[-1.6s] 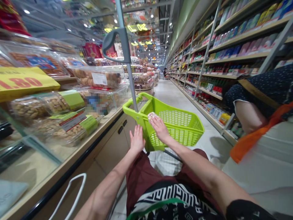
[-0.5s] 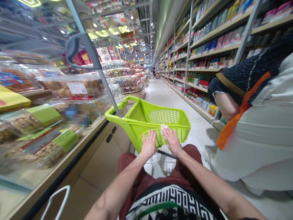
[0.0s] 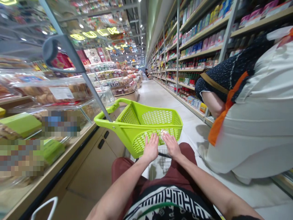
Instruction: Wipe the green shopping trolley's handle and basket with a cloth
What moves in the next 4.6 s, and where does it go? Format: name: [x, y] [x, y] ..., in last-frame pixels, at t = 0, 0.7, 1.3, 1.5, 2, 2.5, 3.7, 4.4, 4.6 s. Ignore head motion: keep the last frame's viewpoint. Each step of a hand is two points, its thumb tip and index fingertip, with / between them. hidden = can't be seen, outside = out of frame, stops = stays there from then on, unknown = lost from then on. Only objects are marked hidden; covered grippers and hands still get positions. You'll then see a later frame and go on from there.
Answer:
small white cloth: [164, 133] [176, 127] [179, 125] [180, 127] [167, 123] [161, 131] [153, 135] [164, 123] [169, 121]
left hand: [156, 149]/[158, 136] [163, 146]/[166, 134] [159, 145]/[161, 132] [158, 144]/[161, 131] [152, 142]/[155, 130] [149, 143]/[151, 131] [142, 142]/[144, 130] [129, 133]/[130, 122] [133, 134]/[132, 122]
right hand: [168, 143]/[162, 137] [178, 138]/[173, 130] [182, 136]/[177, 126] [182, 137]/[178, 127] [171, 135]/[164, 125] [167, 139]/[159, 131] [158, 142]/[151, 137] [170, 131]/[163, 124] [171, 128]/[166, 121]

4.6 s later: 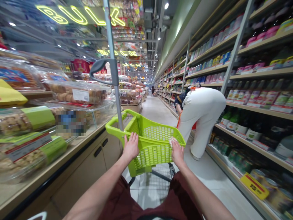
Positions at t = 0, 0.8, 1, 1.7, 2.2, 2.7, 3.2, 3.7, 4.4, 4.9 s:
small white cloth: [173, 141] [148, 135] [138, 132] [127, 95] [138, 131] [137, 144] [136, 130] [139, 132] [141, 130] [151, 133]
left hand: [137, 148]/[138, 136] [126, 140]/[126, 129] [127, 142]/[126, 130] [125, 141]/[126, 129] [122, 142]/[122, 129] [128, 161]/[130, 147] [129, 160]/[130, 145] [127, 159]/[129, 145] [130, 152]/[132, 138] [125, 138]/[125, 127]
right hand: [174, 149]/[170, 141] [150, 142]/[145, 134] [138, 142]/[134, 133] [130, 108]/[123, 105] [141, 143]/[135, 138] [139, 154]/[133, 150] [139, 143]/[133, 138] [141, 146]/[135, 140] [142, 139]/[138, 131] [152, 142]/[148, 133]

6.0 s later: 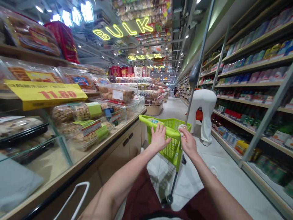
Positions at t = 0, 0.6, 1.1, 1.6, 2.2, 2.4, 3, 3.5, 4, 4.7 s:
green shopping trolley: [167, 136] [166, 136] [170, 136] [172, 136] [173, 136] [172, 137] [174, 137] [175, 138] [174, 137] [172, 137]
small white cloth: [182, 128] [180, 126] [185, 125] [187, 125] [177, 124] [179, 125] [177, 125] [163, 124] [169, 125] [152, 123]
left hand: [170, 137]/[166, 127] [163, 137]/[162, 124] [160, 138]/[159, 125] [165, 140]/[164, 126] [164, 139]/[164, 127] [158, 137]/[157, 126] unknown
right hand: [184, 137]/[180, 130] [184, 134]/[178, 127] [185, 137]/[181, 127] [186, 137]/[182, 128] [179, 136]/[175, 125] [182, 136]/[177, 125] [180, 134]/[175, 124] [165, 136]/[161, 127] [168, 133]/[171, 121] [182, 136]/[181, 127]

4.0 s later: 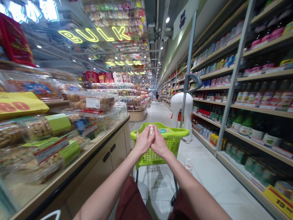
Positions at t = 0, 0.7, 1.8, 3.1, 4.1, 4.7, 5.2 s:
small white cloth: [151, 130] [134, 131] [142, 133] [139, 132] [161, 133] [155, 130] [169, 128]
left hand: [153, 134]/[152, 127] [133, 135]/[135, 130] [140, 137]/[143, 131] [138, 137]/[140, 131] [161, 137]/[162, 131] [151, 144]/[147, 131] [148, 143]/[146, 131]
right hand: [151, 139]/[153, 126] [165, 139]/[163, 130] [166, 143]/[163, 132] [166, 144]/[163, 132] [166, 140]/[165, 131] [154, 137]/[151, 132] [166, 137]/[163, 130]

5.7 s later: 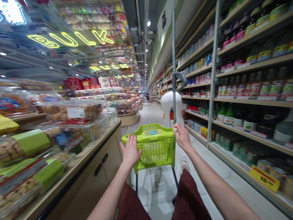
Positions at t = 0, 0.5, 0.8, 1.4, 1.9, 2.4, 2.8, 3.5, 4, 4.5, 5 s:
small white cloth: [176, 128] [167, 131] [174, 130] [173, 130] [176, 130] [160, 132] [157, 130] [168, 127] [161, 134] [161, 136] [168, 133]
right hand: [176, 133]/[173, 128] [170, 138]/[165, 132] [174, 137]/[170, 129] [174, 136]/[170, 129] [176, 136]/[171, 130] [164, 141]/[158, 134] [160, 141]/[153, 134] [171, 134]/[166, 128] [165, 143]/[159, 135] [166, 144]/[159, 137] [174, 139]/[167, 134]

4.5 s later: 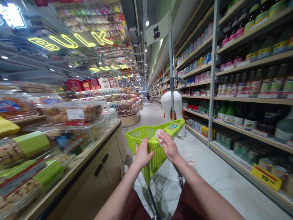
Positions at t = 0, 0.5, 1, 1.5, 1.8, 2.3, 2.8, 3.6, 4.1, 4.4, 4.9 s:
green shopping trolley: [152, 147] [150, 145] [146, 148] [148, 149] [149, 150] [149, 150] [151, 150] [154, 150] stops
small white cloth: [159, 135] [166, 132] [173, 132] [165, 135] [182, 130] [180, 130] [164, 138] [146, 146] [129, 153] [150, 152] [122, 161]
left hand: [152, 151]/[148, 139] [159, 152]/[154, 139] [159, 157]/[156, 141] [160, 157]/[158, 143] [155, 159]/[154, 146] [147, 162]/[145, 149] [146, 163]/[144, 150] [150, 149]/[149, 143] [128, 153]/[129, 148] [145, 159]/[150, 150] [125, 164]/[127, 154]
right hand: [164, 143]/[157, 137] [172, 138]/[165, 133] [177, 142]/[171, 136] [168, 145]/[161, 140] [179, 139]/[174, 133] [179, 140]/[174, 134] [166, 147]/[160, 142] [149, 155]/[146, 145] [164, 151]/[159, 147] [162, 152]/[156, 149] [167, 148]/[164, 146]

